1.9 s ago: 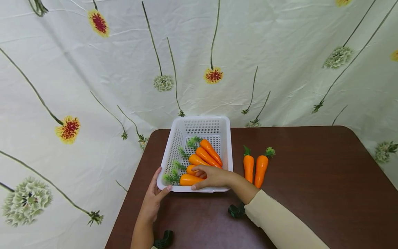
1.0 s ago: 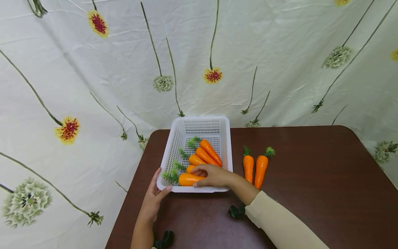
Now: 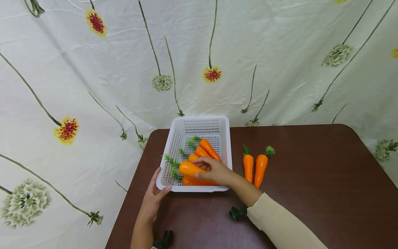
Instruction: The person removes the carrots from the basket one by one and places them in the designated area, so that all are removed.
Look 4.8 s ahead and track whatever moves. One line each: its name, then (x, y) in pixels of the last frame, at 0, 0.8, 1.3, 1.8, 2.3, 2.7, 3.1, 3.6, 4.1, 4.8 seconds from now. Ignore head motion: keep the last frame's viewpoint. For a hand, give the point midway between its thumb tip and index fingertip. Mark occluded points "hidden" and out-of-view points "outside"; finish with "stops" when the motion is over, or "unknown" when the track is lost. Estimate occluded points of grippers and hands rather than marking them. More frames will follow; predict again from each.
orange toy carrot: (195, 172) (199, 161) (209, 155) (220, 153) (233, 155) (247, 157) (260, 163) (272, 168) (272, 171) (265, 168)
right hand: (186, 168) (191, 158) (201, 151) (213, 149) (225, 150) (240, 151) (253, 156) (264, 160) (266, 164) (260, 164)

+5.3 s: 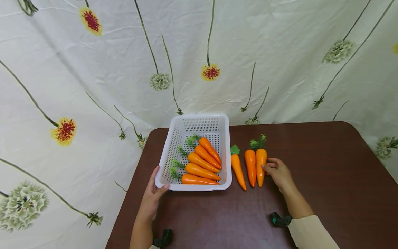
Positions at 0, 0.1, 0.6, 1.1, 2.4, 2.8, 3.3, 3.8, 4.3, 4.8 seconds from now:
orange toy carrot with broad leaves: (238, 170) (233, 161) stops
right hand: (257, 161) (256, 161) (259, 161) (258, 156) (221, 158) (209, 159) (196, 163) (187, 168) (184, 170) (183, 177)

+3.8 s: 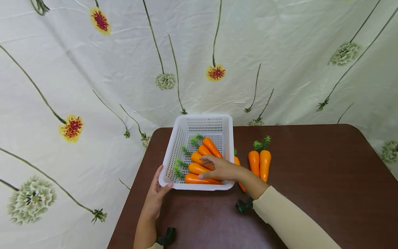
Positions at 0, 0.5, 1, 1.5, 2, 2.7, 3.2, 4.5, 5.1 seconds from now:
orange toy carrot: (200, 180) (200, 180) (200, 180) (198, 180) (197, 180) (196, 179) (195, 179) (198, 166) (205, 159)
right hand: (191, 167) (188, 170) (186, 176) (185, 180) (184, 181) (183, 178) (183, 176) (188, 161) (197, 155)

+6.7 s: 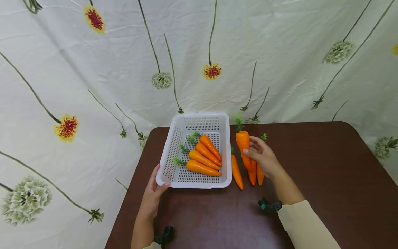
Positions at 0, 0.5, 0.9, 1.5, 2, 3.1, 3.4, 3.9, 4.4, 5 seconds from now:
orange toy carrot: (244, 149) (259, 153) (269, 157) (274, 164) (273, 165) (268, 162) stops
right hand: (237, 143) (251, 147) (260, 150) (266, 156) (267, 158) (269, 157) (268, 154) (263, 151) (254, 151) (241, 151)

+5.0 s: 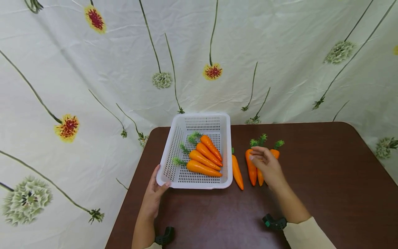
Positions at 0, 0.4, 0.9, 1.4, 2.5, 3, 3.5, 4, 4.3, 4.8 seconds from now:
orange toy carrot: (202, 168) (202, 168) (202, 168) (202, 168) (202, 168) (202, 168) (198, 169) (198, 175) (197, 179) (195, 179)
right hand: (242, 152) (232, 154) (218, 159) (204, 161) (189, 161) (185, 164) (183, 168) (182, 172) (182, 174) (182, 177)

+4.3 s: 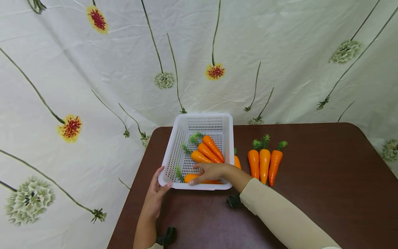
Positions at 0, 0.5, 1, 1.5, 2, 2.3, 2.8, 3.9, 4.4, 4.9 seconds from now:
orange toy carrot: (198, 180) (197, 180) (196, 179) (195, 178) (195, 175) (195, 171) (194, 166) (204, 156) (217, 152) (235, 150)
right hand: (184, 174) (184, 177) (184, 179) (184, 176) (184, 172) (184, 168) (185, 163) (196, 152) (208, 147) (227, 145)

